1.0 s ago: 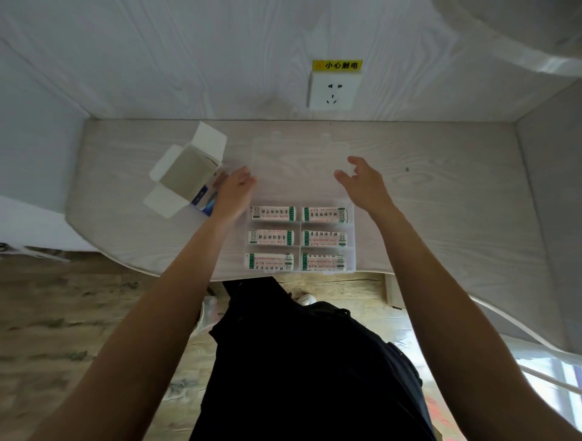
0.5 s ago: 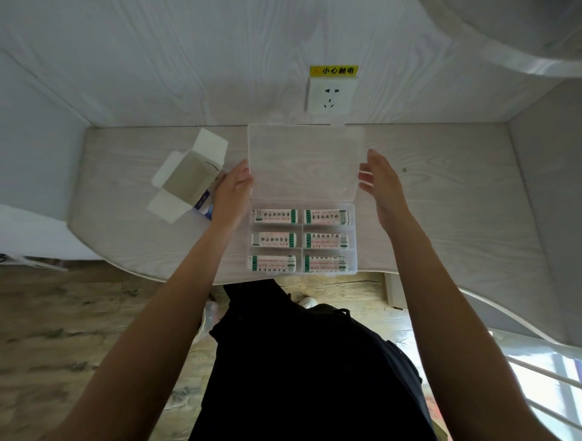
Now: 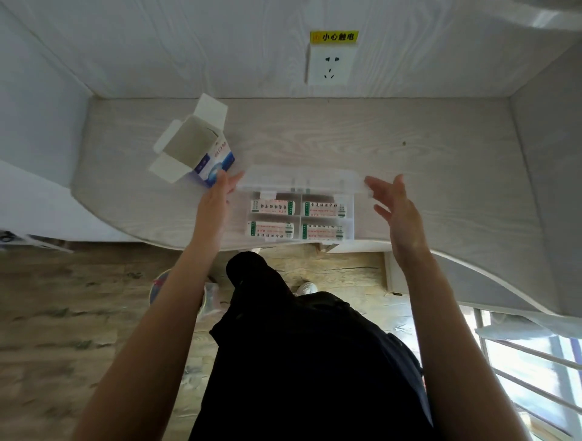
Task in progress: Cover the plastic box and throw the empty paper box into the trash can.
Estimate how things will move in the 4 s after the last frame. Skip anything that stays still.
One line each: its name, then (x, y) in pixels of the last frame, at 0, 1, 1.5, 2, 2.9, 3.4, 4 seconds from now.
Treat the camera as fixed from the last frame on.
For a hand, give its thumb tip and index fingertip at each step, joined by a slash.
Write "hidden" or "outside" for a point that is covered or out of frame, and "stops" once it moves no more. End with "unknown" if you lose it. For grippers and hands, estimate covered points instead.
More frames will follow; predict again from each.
left hand: (222, 171)/(241, 167) (258, 223)/(257, 198) (266, 229)/(260, 209) (265, 228)/(253, 207) (274, 243)/(277, 208) (273, 243)/(277, 210) (275, 238)/(277, 208)
right hand: (402, 178)/(366, 180) (332, 238)/(351, 207) (330, 234)/(352, 207) (330, 233)/(351, 207) (325, 252)/(323, 224) (326, 250)/(323, 224) (332, 242)/(328, 214)

